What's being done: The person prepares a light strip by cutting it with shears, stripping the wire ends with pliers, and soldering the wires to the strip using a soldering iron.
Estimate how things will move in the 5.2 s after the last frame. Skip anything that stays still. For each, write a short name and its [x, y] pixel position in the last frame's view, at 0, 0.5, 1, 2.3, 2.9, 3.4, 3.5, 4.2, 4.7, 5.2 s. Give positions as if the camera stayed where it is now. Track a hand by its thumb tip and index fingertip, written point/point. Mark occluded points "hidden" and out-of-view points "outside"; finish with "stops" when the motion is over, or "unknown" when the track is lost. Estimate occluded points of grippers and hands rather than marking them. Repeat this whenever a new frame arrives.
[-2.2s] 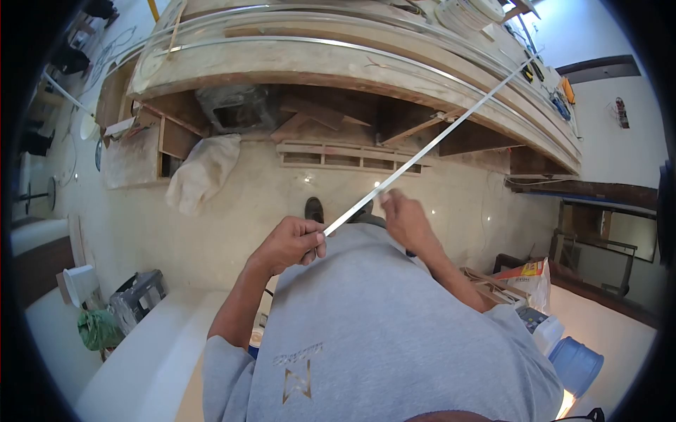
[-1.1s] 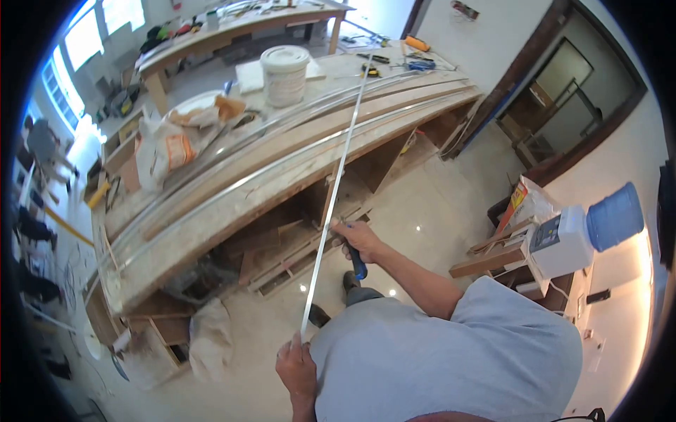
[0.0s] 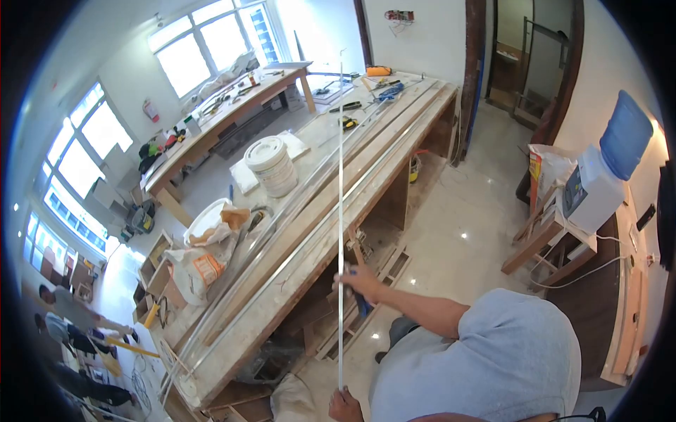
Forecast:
long bare aluminium channel: [341, 216] [396, 200] [361, 243] [341, 251] [348, 222] [347, 214] [351, 210] [351, 210] [359, 211] [344, 224]
blue utility knife: [359, 299] [384, 252] [380, 220] [356, 246] [414, 271] [451, 285] [451, 275] hidden hidden hidden
left hand: [347, 389]/[340, 389] [326, 345]/[321, 340] [287, 321]/[283, 314] [288, 287]/[282, 276] [312, 248]/[312, 248] [300, 252]/[299, 251] [292, 260]/[291, 258] [303, 253]/[300, 244] [380, 193]/[377, 184] [370, 196]/[364, 190]
right hand: [337, 274]/[338, 279] [375, 226]/[375, 230] [370, 197]/[370, 199] [335, 225]/[342, 233] [446, 296]/[453, 304] [438, 272]/[445, 282] [437, 261]/[443, 271] [448, 271]/[455, 280] [472, 292]/[478, 301] [491, 212]/[497, 214]

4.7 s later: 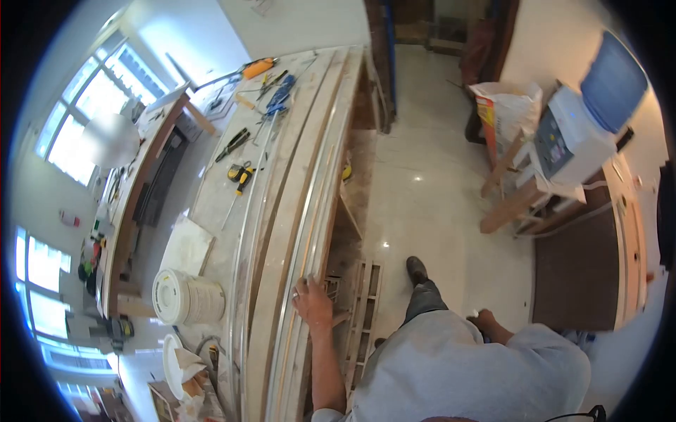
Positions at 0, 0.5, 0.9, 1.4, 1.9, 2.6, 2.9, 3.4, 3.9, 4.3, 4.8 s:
long bare aluminium channel: [305, 285] [298, 310] [298, 312] [278, 302] [254, 305] [244, 238] stops
blue utility knife: hidden hidden hidden hidden hidden [381, 109] [342, 76] [302, 54] [283, 54] [283, 64] [285, 62]
loose orange LED strip: [314, 232] [314, 232] [314, 232] [314, 232] [314, 232] [314, 232] [314, 232] [314, 232] [314, 232] [314, 232] [322, 129]
left hand: [320, 285]/[311, 273] [310, 287]/[299, 284] [306, 293]/[300, 292] [263, 281]/[257, 278] [248, 299]/[239, 294] [317, 193]/[306, 184] [321, 193]/[312, 185] [324, 158]/[319, 148] [333, 111]/[329, 105] [341, 96]/[336, 91] [325, 95]/[322, 90]
right hand: [466, 315]/[475, 321] [458, 205]/[467, 205] [421, 192]/[430, 192] [430, 204]/[440, 199] [416, 204]/[426, 203] [372, 98]/[369, 106] [335, 72]/[333, 79] [305, 48]/[302, 51] [286, 49]/[284, 52] [284, 58]/[282, 61] [312, 44]/[307, 46]

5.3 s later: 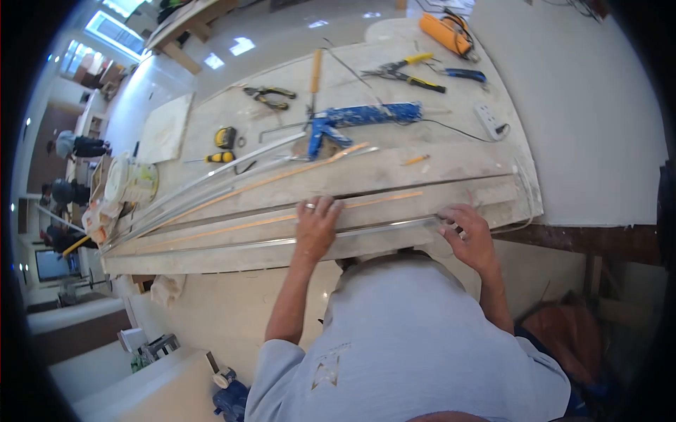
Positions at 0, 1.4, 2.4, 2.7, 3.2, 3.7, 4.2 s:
long bare aluminium channel: [167, 214] [167, 214] [167, 214] [159, 222] [147, 234] [150, 232] [168, 213]
aluminium light strip with wire leads: [275, 243] [244, 236] stops
left hand: [332, 211]/[339, 200] [208, 161]/[211, 151] [282, 165]/[282, 157] [269, 168]/[273, 160] [263, 174]/[261, 168] [272, 170]/[271, 163] [291, 174]/[292, 164]
right hand: [442, 229]/[443, 214] [425, 312]/[428, 317] [445, 293]/[447, 300] [439, 260]/[443, 265] [424, 238]/[429, 240] [424, 240]/[429, 241] [428, 248]/[432, 247]

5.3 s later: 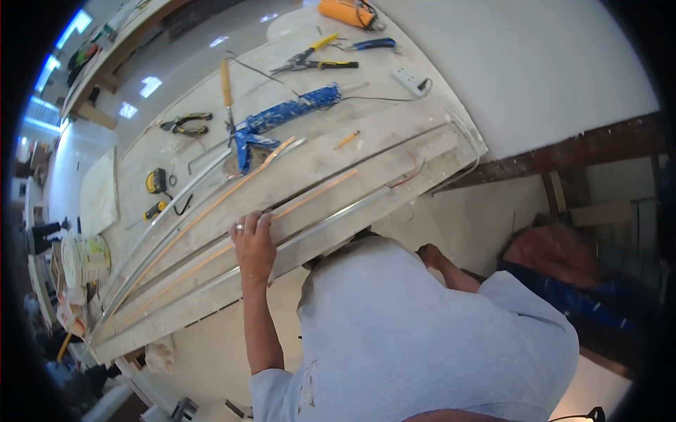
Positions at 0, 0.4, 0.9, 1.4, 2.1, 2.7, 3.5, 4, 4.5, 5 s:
aluminium light strip with wire leads: [227, 275] [238, 268] [246, 272] [233, 277] stops
left hand: [271, 224]/[274, 214] [310, 242]/[315, 230] [307, 249]/[309, 234] [312, 252]/[307, 240] [318, 250]/[314, 237] [253, 238]/[248, 225] [252, 241]/[249, 229] [381, 206]/[388, 194] [412, 197]/[414, 185] [404, 211]/[401, 197]
right hand: [418, 258]/[416, 256] [411, 255]/[414, 258] [413, 249]/[417, 253] [380, 220]/[386, 222] [382, 222]/[386, 222] [405, 250]/[406, 248] [406, 252]/[411, 256] [445, 204]/[441, 213] [447, 119]/[440, 128] [330, 69]/[312, 40]

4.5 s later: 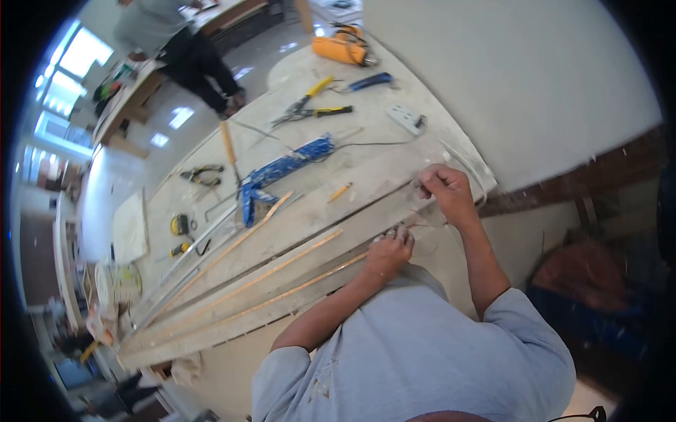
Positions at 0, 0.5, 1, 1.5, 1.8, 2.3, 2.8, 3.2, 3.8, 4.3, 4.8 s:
aluminium light strip with wire leads: [269, 302] [269, 302] [269, 302] [269, 302] [269, 302] [269, 302] [269, 302] [269, 302] [269, 310] [262, 311] [260, 313]
black and yellow pliers: [202, 175] [202, 175] [202, 175] [202, 175] [196, 175] [217, 189] [421, 291] [429, 263] [425, 260] [419, 260] [420, 255]
left hand: [403, 245]/[405, 232] [392, 260]/[390, 246] [390, 254]/[386, 243] [378, 268]/[374, 259] [328, 301]/[327, 291] [324, 317]/[328, 305] [395, 258]/[395, 241] [400, 242]/[400, 234] stops
right hand: [425, 170]/[420, 179] [322, 116]/[303, 88] [326, 118]/[302, 90] [201, 173]/[204, 160] [196, 189]/[200, 172] [205, 215]/[219, 205] [412, 299]/[407, 299] [420, 279]/[431, 285] [420, 279]/[428, 279] [413, 279]/[426, 283] [411, 274]/[426, 278]

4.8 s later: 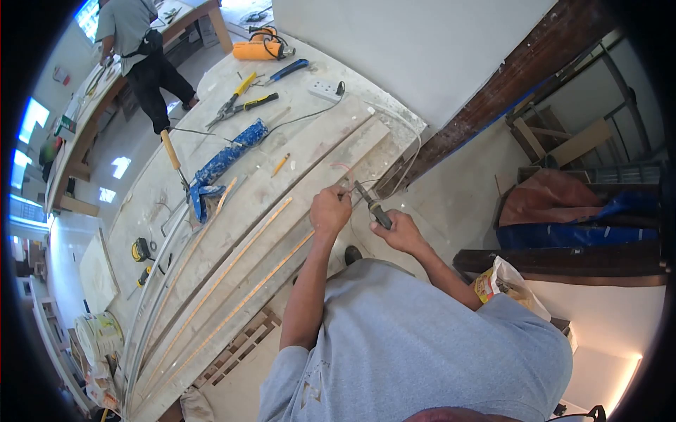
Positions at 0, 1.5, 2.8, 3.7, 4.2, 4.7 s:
aluminium light strip with wire leads: [235, 308] [233, 309] [223, 283] [225, 295] stops
black and yellow pliers: [374, 206] [369, 196] [351, 171] [350, 170] [358, 175] [374, 171]
short wire offcut: hidden hidden hidden hidden [320, 117] [286, 269]
left hand: [347, 193]/[344, 190] [347, 187]/[347, 182] [329, 167]/[330, 166] [325, 150]/[319, 153] [325, 124]/[320, 135] [292, 271]/[296, 272]
right hand: [371, 223]/[387, 226] [368, 212]/[381, 213] [360, 188]/[378, 188] [361, 186]/[371, 180] [364, 188]/[372, 192] [375, 185]/[377, 186]

